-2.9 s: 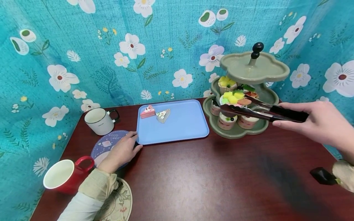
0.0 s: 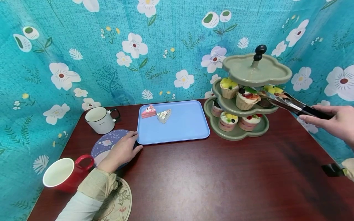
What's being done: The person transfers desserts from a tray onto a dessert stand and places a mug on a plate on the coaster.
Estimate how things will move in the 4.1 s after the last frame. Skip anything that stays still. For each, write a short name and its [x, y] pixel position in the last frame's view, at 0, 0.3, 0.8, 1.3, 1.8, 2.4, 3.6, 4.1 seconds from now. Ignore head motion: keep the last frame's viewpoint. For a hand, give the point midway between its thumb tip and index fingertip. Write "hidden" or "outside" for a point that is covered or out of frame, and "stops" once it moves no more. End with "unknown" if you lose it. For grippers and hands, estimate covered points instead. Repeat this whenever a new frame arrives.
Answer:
metal tongs with black handles: [293, 104] [293, 104] [293, 104] [299, 104] [312, 103] [298, 119] [190, 112] [186, 114]
right hand: [312, 112] [311, 113] [310, 114] [317, 112] [332, 112] [314, 125] [201, 117] [196, 116]

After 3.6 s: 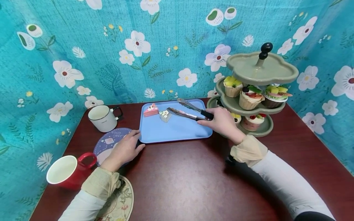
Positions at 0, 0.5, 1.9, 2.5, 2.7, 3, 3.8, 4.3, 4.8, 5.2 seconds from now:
metal tongs with black handles: [192, 112] [188, 113] [180, 120] [185, 118] [187, 117] [190, 116] [207, 104] [226, 88] [250, 73] [266, 66]
white layered cake slice: [164, 115] [164, 115] [164, 119] [166, 116] [168, 114] [169, 113] [181, 98] [198, 81] [221, 62] [239, 53]
right hand: [204, 116] [199, 115] [191, 121] [196, 119] [198, 119] [202, 118] [221, 106] [243, 92] [268, 77] [284, 70]

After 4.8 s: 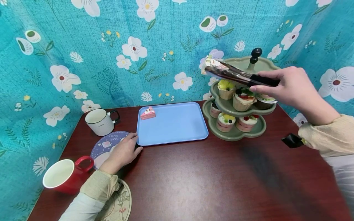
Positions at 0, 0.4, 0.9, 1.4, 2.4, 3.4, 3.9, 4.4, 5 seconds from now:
metal tongs with black handles: [241, 76] [256, 69] [264, 71] [268, 75] [271, 75] [285, 72] [264, 75] [216, 98] [181, 111]
white layered cake slice: [214, 66] [231, 57] [240, 61] [243, 66] [244, 69] stops
right hand: [258, 80] [272, 73] [282, 76] [288, 80] [292, 78] [305, 76] [283, 80] [229, 102] [191, 114]

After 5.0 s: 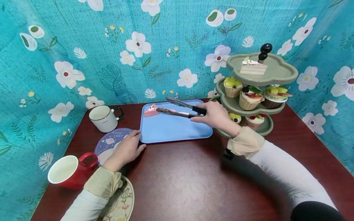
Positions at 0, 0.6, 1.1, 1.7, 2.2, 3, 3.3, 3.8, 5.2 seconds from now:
metal tongs with black handles: [185, 109] [171, 111] [168, 112] [167, 111] [170, 112] [179, 110] [181, 108] [189, 101] [240, 74]
pink layered cake slice: [151, 111] [151, 111] [151, 111] [152, 111] [156, 111] [163, 109] [165, 106] [169, 99] [212, 68]
right hand: [196, 112] [182, 116] [179, 114] [176, 113] [179, 114] [189, 111] [192, 109] [201, 103] [256, 78]

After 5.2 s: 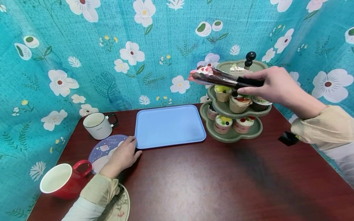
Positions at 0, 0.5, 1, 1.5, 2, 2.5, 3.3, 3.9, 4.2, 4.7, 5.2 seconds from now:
metal tongs with black handles: [228, 79] [267, 67] [290, 65] [301, 70] [298, 75] [295, 76] [291, 75] [287, 75] [287, 75] [291, 75] [295, 72]
pink layered cake slice: [201, 74] [236, 56] [260, 53] [272, 59] [270, 66] [268, 68] [264, 70] [262, 71] stops
right hand: [242, 82] [285, 71] [305, 70] [313, 75] [311, 83] [311, 84] [311, 81] [306, 82] [307, 82] [311, 80] [314, 78]

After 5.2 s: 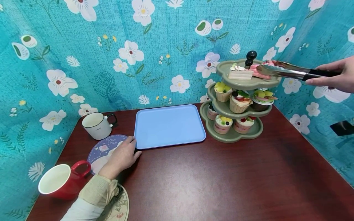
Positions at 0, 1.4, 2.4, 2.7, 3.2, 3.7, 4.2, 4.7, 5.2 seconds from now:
metal tongs with black handles: [297, 72] [296, 63] [208, 107] [192, 117] [184, 123] [181, 127] stops
left hand: [141, 146] [141, 146] [141, 146] [141, 145] [141, 145] [141, 145] [139, 145] [138, 142] [136, 140]
right hand: [316, 78] [312, 70] [221, 111] [205, 120] [194, 126] [191, 130] [191, 133] [192, 133] [184, 137]

